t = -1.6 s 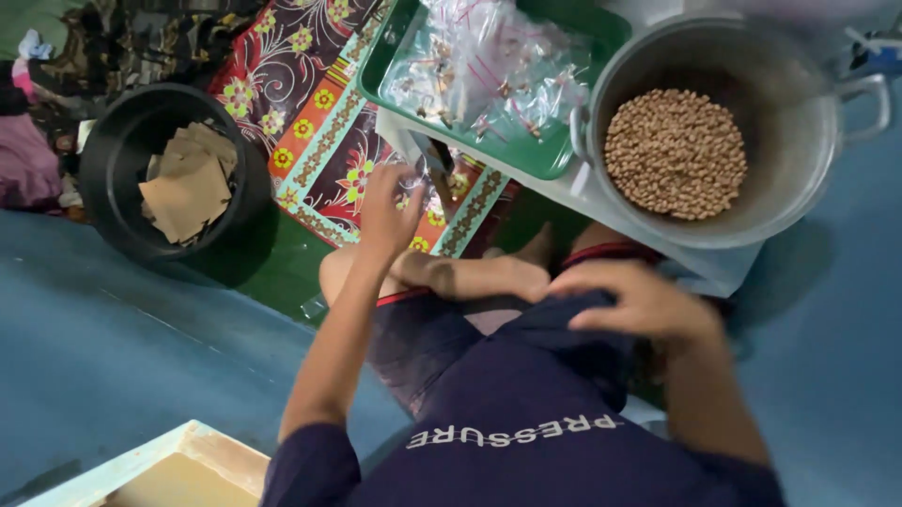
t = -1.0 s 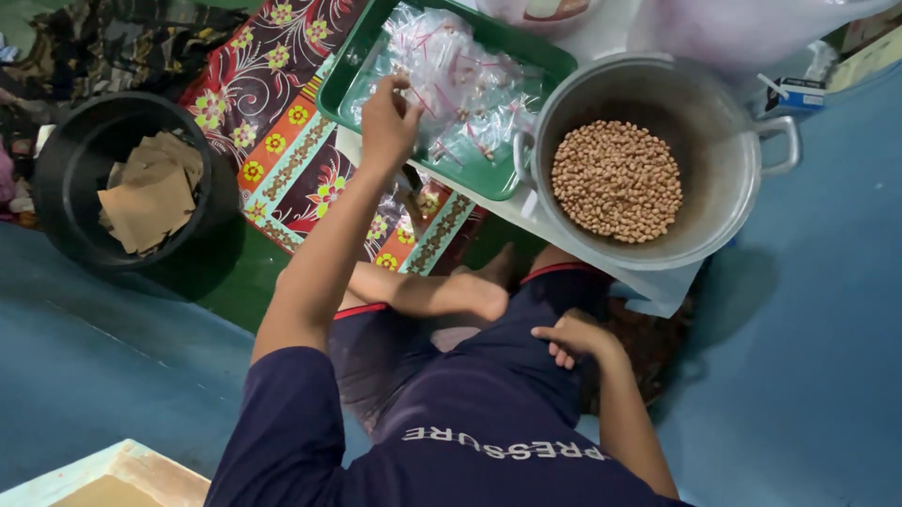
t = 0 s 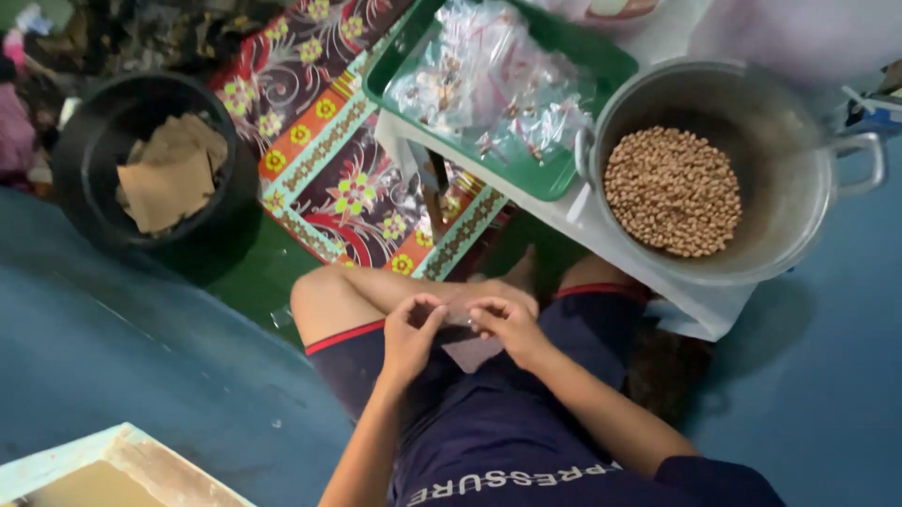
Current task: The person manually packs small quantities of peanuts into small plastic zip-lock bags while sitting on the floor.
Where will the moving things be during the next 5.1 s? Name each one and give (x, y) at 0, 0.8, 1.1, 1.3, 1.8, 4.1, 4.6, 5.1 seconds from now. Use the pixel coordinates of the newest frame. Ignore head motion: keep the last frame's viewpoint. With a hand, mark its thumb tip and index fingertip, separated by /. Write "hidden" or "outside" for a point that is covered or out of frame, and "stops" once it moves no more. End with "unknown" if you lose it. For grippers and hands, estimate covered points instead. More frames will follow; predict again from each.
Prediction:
small clear zip-lock bag: (455, 315) (512, 326) (500, 325) (485, 350) (487, 339) hidden hidden hidden
small clear zip-lock bag: hidden (558, 136) (558, 136) (558, 136) (558, 136) (558, 136) (545, 145) (536, 151)
left hand: (446, 308)/(440, 304) (495, 329)/(497, 320) (486, 337)/(485, 331) (495, 351)/(494, 345) (488, 331)/(487, 334) (465, 276)/(455, 270) (461, 276)/(448, 271) (460, 277)/(446, 271)
right hand: (470, 319)/(470, 304) (541, 332)/(542, 320) (515, 327)/(528, 311) (491, 350)/(500, 335) (498, 329)/(498, 326) unknown

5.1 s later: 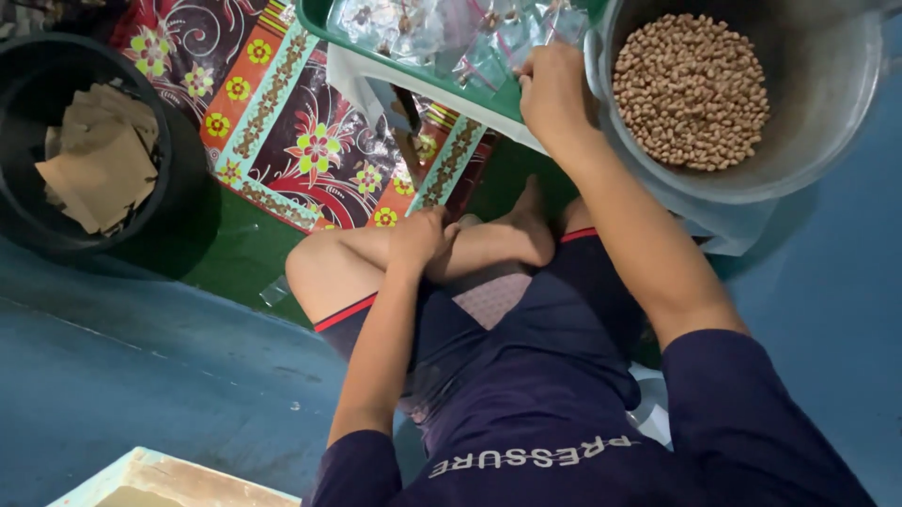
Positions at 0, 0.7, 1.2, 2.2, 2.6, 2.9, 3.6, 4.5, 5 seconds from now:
small clear zip-lock bag: (527, 63) (472, 204) (469, 207) (467, 200) (466, 200) (471, 199) (455, 197) (462, 203) (460, 206)
left hand: (457, 225)/(440, 221) (459, 203)/(460, 203) (461, 200)/(461, 201) (455, 195)/(457, 192) (455, 192)/(457, 191) (459, 196)/(463, 190) (456, 198)/(455, 193) (476, 216)/(470, 211) (465, 210)/(463, 212)
right hand: (522, 73)/(522, 81) (487, 203)/(486, 201) (485, 195)/(478, 189) (481, 202)/(479, 184) (480, 201)/(480, 182) (489, 190)/(485, 179) (490, 186)/(501, 166) (467, 206)/(467, 199) (468, 207)/(466, 217)

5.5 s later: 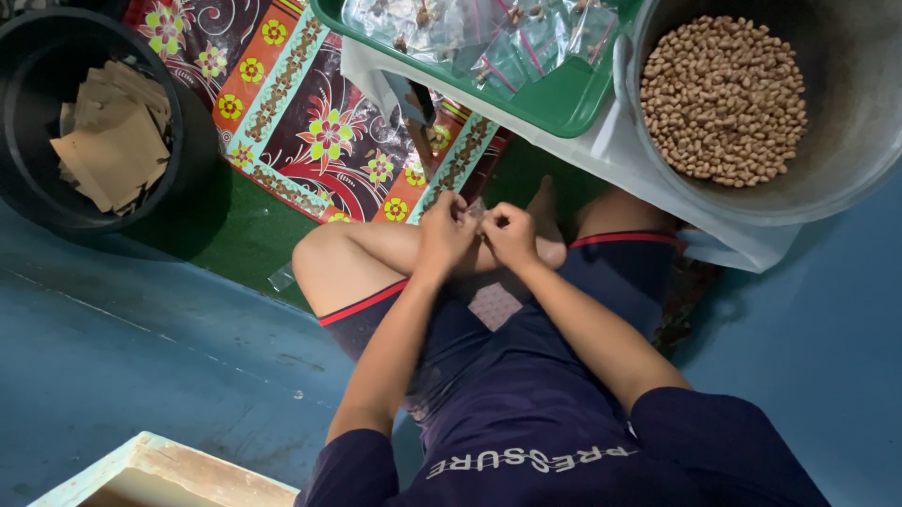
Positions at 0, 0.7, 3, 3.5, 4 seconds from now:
left hand: (468, 215)/(466, 209) (472, 208)/(464, 202) outside (523, 253)/(541, 222) (491, 243)/(482, 229)
right hand: (486, 218)/(487, 223) (491, 205)/(489, 199) unknown

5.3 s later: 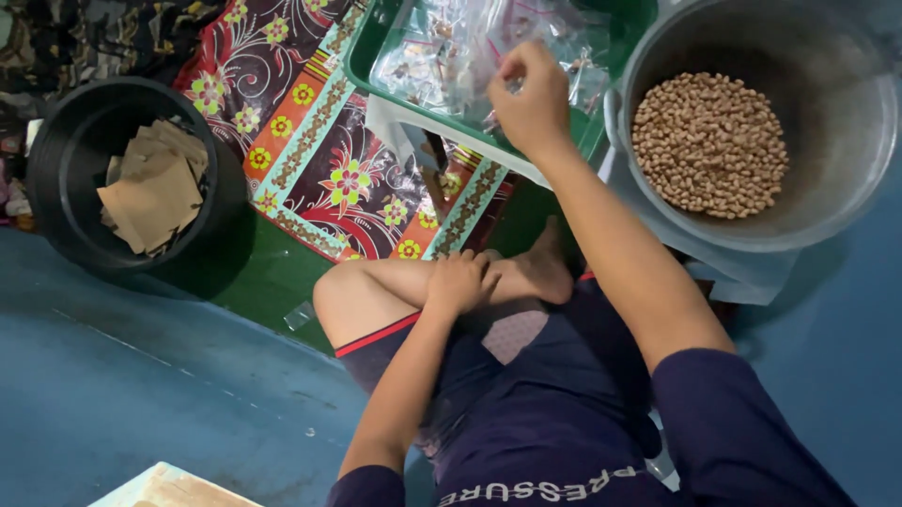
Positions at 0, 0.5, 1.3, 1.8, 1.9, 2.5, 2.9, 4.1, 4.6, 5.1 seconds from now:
small clear zip-lock bag: (493, 73) (472, 262) (503, 258) (494, 242) (493, 250) (504, 258) (500, 256) (741, 130) hidden hidden
left hand: (499, 270)/(488, 259) (453, 230)/(485, 229) (506, 258)/(508, 252) (505, 262)/(501, 258) (505, 265)/(501, 258) (493, 261)/(492, 261) (486, 253)/(486, 241) (477, 232)/(476, 236) stops
right hand: (500, 82)/(503, 86) (487, 246)/(481, 236) (514, 257)/(507, 237) (498, 264)/(506, 254) (497, 265)/(503, 257) (517, 263)/(519, 258) (507, 254)/(517, 240) (774, 109)/(780, 109) unknown

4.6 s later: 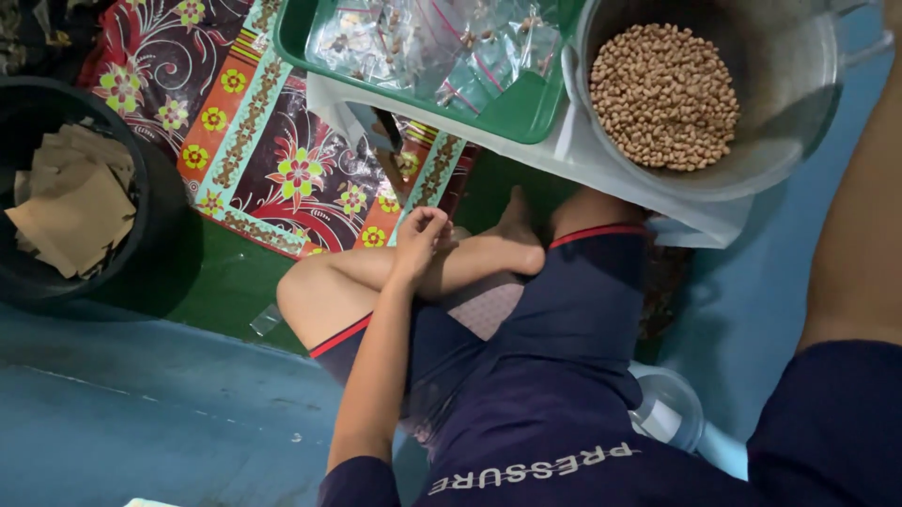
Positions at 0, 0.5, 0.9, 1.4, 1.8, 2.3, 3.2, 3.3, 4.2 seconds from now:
small clear zip-lock bag: (464, 87) (464, 87) (464, 87) (469, 88) (463, 175) (456, 233) (472, 239) (476, 240) (463, 228)
left hand: (442, 213)/(443, 220) (446, 214)/(445, 218) (440, 217)/(440, 223) (442, 218)/(442, 223) (437, 217)/(450, 210) (437, 243)/(465, 218) (472, 237)/(471, 217) (475, 238)/(475, 231) (478, 245)/(472, 237)

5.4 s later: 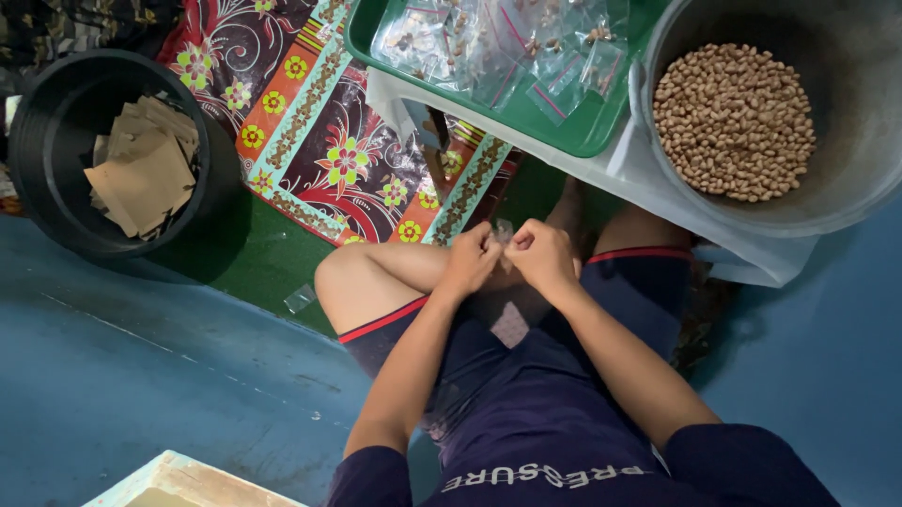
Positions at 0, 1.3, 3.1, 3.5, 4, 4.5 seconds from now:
small clear zip-lock bag: (502, 237) (538, 220) hidden hidden hidden hidden
small clear zip-lock bag: (557, 90) (557, 90) (557, 90) (550, 85) (541, 78) (530, 75)
left hand: (496, 242)/(487, 246) (474, 210)/(474, 211) (483, 212)/(483, 215) stops
right hand: (517, 247)/(518, 245) (591, 222)/(589, 201) outside (528, 130)/(511, 93) (528, 96)/(519, 67) (504, 77)/(512, 89)

